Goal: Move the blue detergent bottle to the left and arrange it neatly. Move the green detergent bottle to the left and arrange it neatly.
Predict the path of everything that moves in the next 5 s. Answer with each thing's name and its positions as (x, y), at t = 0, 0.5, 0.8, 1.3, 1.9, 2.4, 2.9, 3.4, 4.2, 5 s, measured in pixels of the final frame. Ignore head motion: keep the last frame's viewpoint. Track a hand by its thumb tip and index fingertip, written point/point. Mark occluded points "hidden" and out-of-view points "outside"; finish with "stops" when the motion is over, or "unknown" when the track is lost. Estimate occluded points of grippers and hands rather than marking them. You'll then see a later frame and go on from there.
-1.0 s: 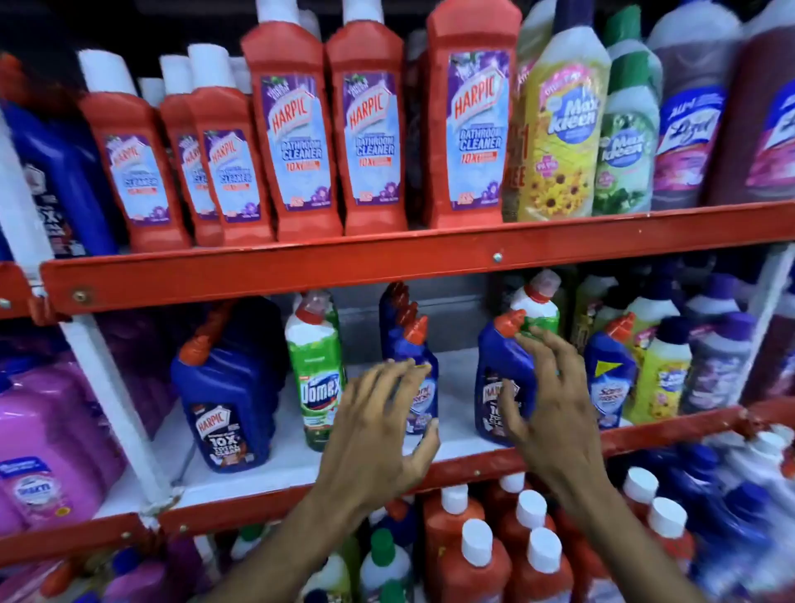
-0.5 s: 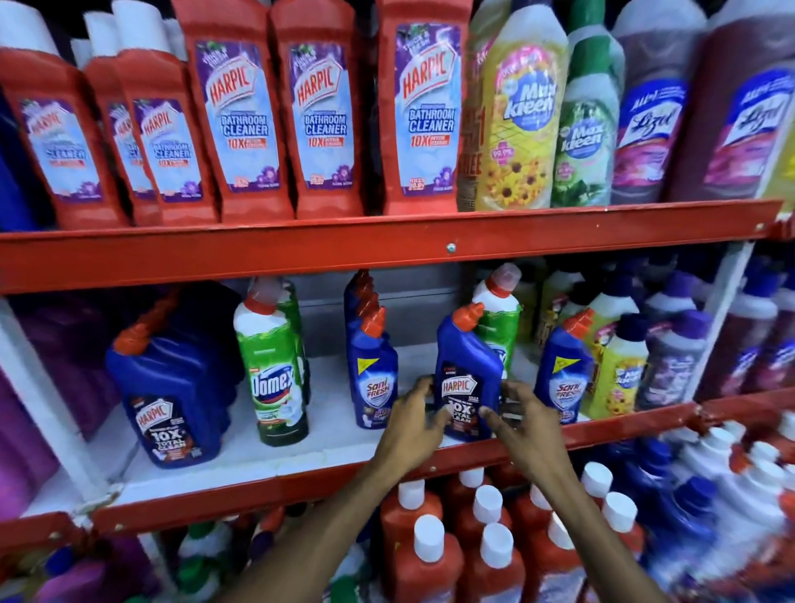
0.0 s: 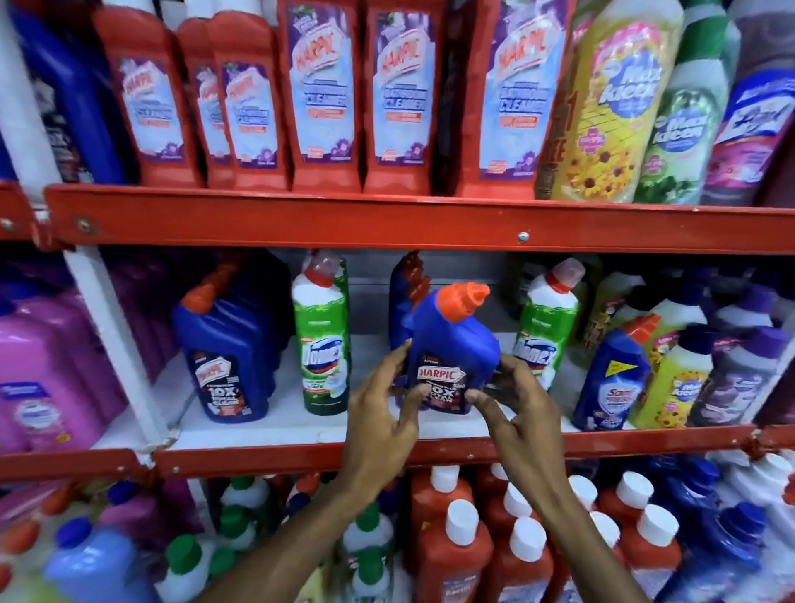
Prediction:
blue Harpic bottle with orange cap: (450, 351) (215, 370) (197, 377) stops
green Domex bottle: (545, 327) (545, 327) (545, 327) (545, 327) (545, 327) (532, 337) (517, 349) (333, 344) (311, 358) (311, 358)
left hand: (423, 380)/(408, 342) (191, 411)/(173, 375) (175, 420)/(157, 385) (230, 427)/(203, 366) (466, 432)/(461, 364) (509, 381)/(506, 352) (492, 389)/(479, 355) (324, 392)/(307, 365) (352, 417)/(335, 367) (585, 428)/(567, 372)
right hand: (468, 390)/(481, 360) (247, 407)/(255, 374) (219, 405)/(237, 379) (283, 416)/(299, 363) (501, 409)/(535, 354) (545, 382)/(548, 363) (524, 394)/(530, 366) (357, 389)/(357, 358) (399, 406)/(403, 362) (622, 426)/(640, 390)

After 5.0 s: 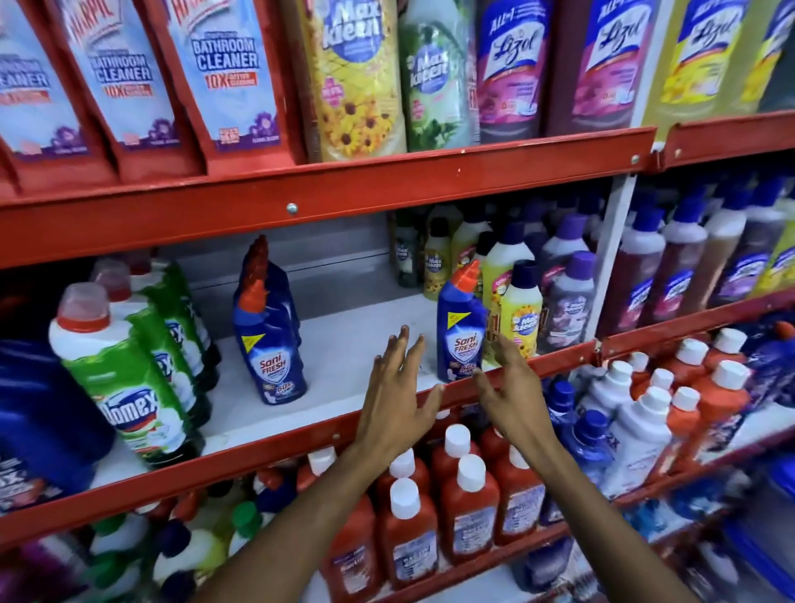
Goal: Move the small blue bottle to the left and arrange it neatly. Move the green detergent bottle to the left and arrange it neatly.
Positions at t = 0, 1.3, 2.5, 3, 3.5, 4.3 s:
small blue Sani Fresh bottle: (461, 327) (272, 375) stops
left hand: (442, 382)/(422, 332) (261, 420)/(251, 392) (221, 408)/(219, 379) (97, 443)/(90, 417) (85, 437)/(122, 406) outside
right hand: (475, 372)/(490, 333) (294, 402)/(292, 376) (321, 370)/(316, 349) (185, 418)/(194, 388) (160, 429)/(188, 384) (32, 477)/(32, 443)

